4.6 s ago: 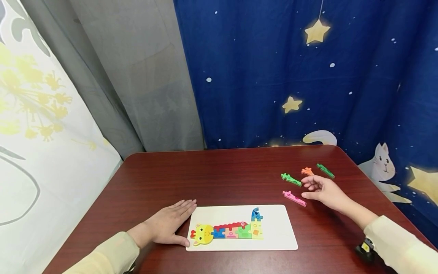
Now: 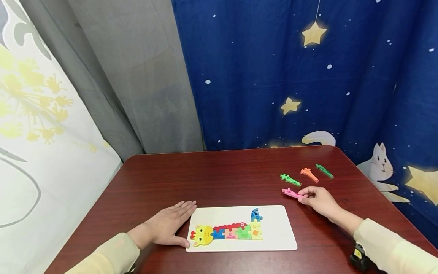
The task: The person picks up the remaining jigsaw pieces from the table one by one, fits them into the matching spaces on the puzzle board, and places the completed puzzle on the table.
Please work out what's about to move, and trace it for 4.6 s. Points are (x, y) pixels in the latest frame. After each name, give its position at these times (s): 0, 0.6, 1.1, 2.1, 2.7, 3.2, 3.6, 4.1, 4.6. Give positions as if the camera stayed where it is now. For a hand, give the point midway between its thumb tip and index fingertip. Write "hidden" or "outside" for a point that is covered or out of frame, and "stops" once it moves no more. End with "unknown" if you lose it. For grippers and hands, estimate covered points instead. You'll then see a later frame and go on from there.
pink giraffe leg puzzle piece: (294, 195) (294, 191) (291, 192) (284, 200) (281, 208) (278, 215) (275, 221) (274, 227) (273, 230)
right hand: (295, 199) (295, 195) (292, 195) (287, 202) (283, 211) (280, 218) (277, 223) (275, 230) (275, 233)

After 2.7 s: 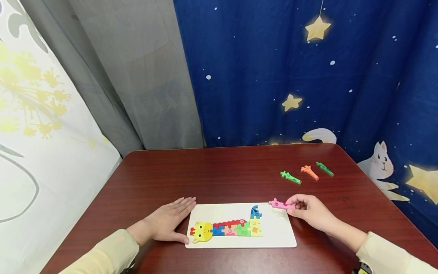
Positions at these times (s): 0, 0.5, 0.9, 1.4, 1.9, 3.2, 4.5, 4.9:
pink giraffe leg puzzle piece: (281, 205) (277, 212) (274, 218) (274, 224) (273, 228) (274, 230) stops
right hand: (283, 209) (280, 215) (277, 221) (275, 228) (275, 231) (275, 234) stops

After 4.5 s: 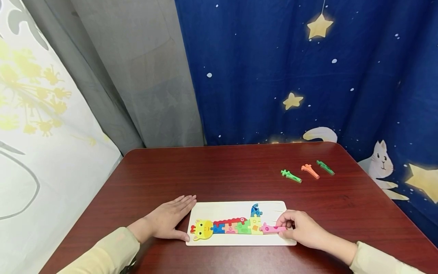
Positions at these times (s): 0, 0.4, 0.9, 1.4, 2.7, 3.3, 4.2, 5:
right hand: (274, 232) (276, 233) (276, 234) (276, 234) (275, 227) (278, 209) (285, 181) (292, 177)

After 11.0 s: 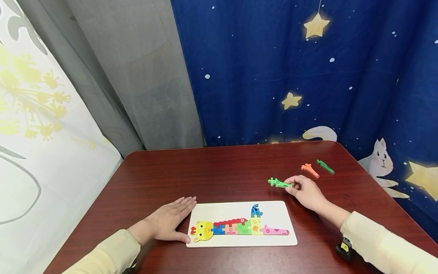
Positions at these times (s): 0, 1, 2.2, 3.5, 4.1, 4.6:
light green giraffe leg puzzle piece: (279, 183) (274, 196) (271, 212) (271, 220) stops
right hand: (282, 187) (277, 199) (274, 215) (273, 222) stops

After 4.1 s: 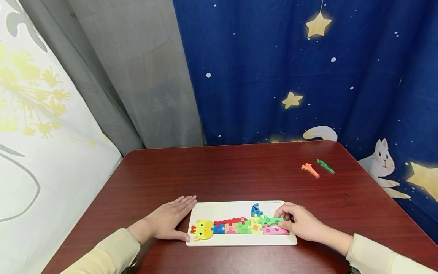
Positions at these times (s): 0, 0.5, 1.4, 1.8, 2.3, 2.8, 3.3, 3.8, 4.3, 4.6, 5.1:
right hand: (274, 223) (275, 224) (275, 224) (275, 224) (274, 225) (274, 225) (274, 225) (274, 225) (274, 221) (275, 215) (280, 201)

